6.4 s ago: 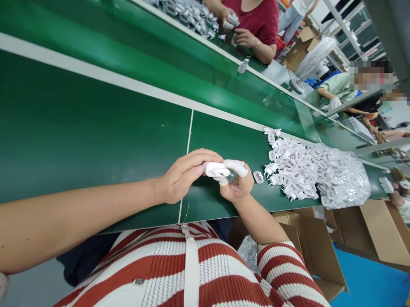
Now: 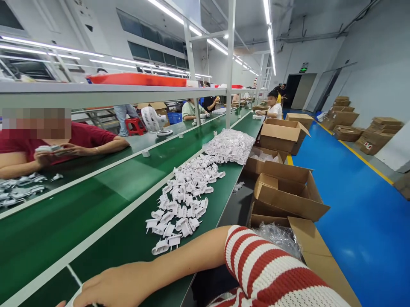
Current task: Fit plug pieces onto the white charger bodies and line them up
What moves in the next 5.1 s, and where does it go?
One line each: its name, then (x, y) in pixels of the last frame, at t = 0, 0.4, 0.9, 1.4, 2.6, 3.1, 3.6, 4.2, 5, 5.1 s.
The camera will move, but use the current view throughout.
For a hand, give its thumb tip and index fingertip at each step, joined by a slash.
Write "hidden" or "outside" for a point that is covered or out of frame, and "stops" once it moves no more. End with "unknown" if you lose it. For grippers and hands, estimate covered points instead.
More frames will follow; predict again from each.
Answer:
right hand: outside outside/(98, 302) outside/(70, 292) (79, 304)/(58, 301) (83, 300)/(52, 300) outside/(61, 305) (77, 302)/outside outside outside outside

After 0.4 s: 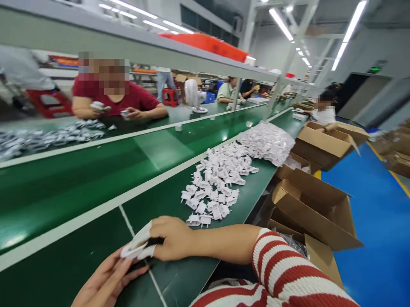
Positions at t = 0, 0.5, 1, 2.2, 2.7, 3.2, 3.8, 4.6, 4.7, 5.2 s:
white two-pin plug piece: (131, 252) (124, 249) (126, 255) (124, 257) (112, 256) (114, 258) (103, 288) (119, 284) (115, 286) (125, 267)
left hand: (128, 258)/(136, 247) (126, 256)/(133, 252) (126, 266)/(131, 247) (120, 265)/(118, 253) (117, 269)/(90, 256) (116, 277)/(101, 265) (93, 269)/(102, 280) (115, 270)/(130, 261) (108, 271)/(127, 259) (116, 268)/(130, 261)
right hand: (141, 255)/(141, 250) (128, 254)/(128, 237) (134, 250)/(122, 243) (137, 248)/(119, 240) (129, 251)/(123, 246) (134, 249)/(126, 251) (129, 272)/(108, 283) (137, 263)/(111, 276) (137, 262)/(114, 276) (143, 250)/(129, 260)

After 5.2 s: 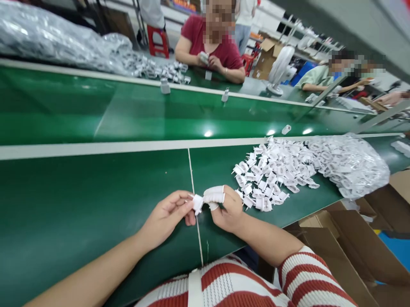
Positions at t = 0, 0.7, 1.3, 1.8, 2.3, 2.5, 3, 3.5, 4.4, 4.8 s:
white two-pin plug piece: (197, 203) (196, 197) (188, 202) (192, 199) (194, 197) (196, 196) (203, 187) (211, 176) (193, 191) (193, 191)
white charger body: (286, 130) (286, 130) (286, 130) (286, 130) (286, 130) (286, 130) (258, 132) (209, 154) (189, 195) (189, 195)
left hand: (193, 200)/(198, 200) (190, 201)/(187, 200) unknown
right hand: (210, 200)/(203, 201) (196, 199)/(194, 192) (191, 203)/(188, 196) unknown

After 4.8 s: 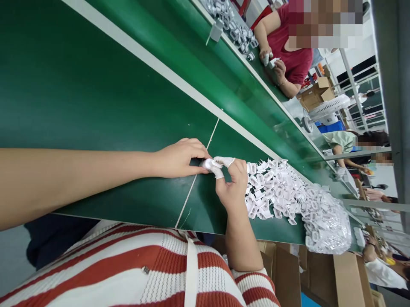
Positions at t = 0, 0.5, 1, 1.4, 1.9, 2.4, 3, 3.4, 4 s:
white two-pin plug piece: (209, 164) (211, 164) (215, 169) (213, 191) (220, 159) (223, 165) (222, 165) (220, 162) (200, 158)
white charger body: (204, 165) (206, 166) (214, 169) (218, 179) (218, 174) (216, 182) (217, 184) (219, 182) (209, 173)
left hand: (209, 171)/(212, 165) (211, 171)/(212, 165) (206, 163)/(218, 161) (203, 175)/(219, 177) (213, 179)/(209, 163) (206, 191)/(215, 160) (208, 199)/(229, 172) (206, 192)/(223, 163) (208, 184)/(222, 153)
right hand: (218, 166)/(215, 160) (220, 167)/(217, 162) (207, 172)/(228, 149) (213, 180)/(226, 168) (219, 185)/(243, 161) (205, 192)/(231, 171) (208, 197)/(229, 172) (213, 201)/(229, 166) (228, 168)/(190, 169)

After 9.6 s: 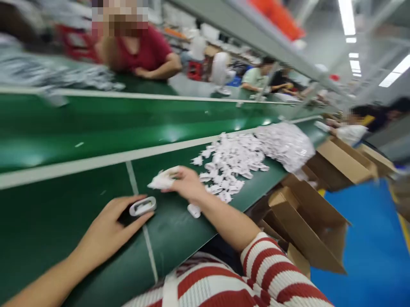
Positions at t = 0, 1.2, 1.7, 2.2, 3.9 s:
white charger body: (143, 206) (140, 209) (148, 214) (134, 208) (131, 212)
white two-pin plug piece: (159, 182) (143, 192) (140, 197) (143, 192) (128, 208)
left hand: (153, 213)/(149, 199) (143, 215)/(141, 204) (160, 216)/(138, 203) (144, 214)/(140, 194) (137, 212)/(143, 205)
right hand: (150, 184)/(161, 177) (136, 196)/(147, 181) (139, 198)/(141, 190) (141, 196)/(148, 181) (136, 201)/(125, 202)

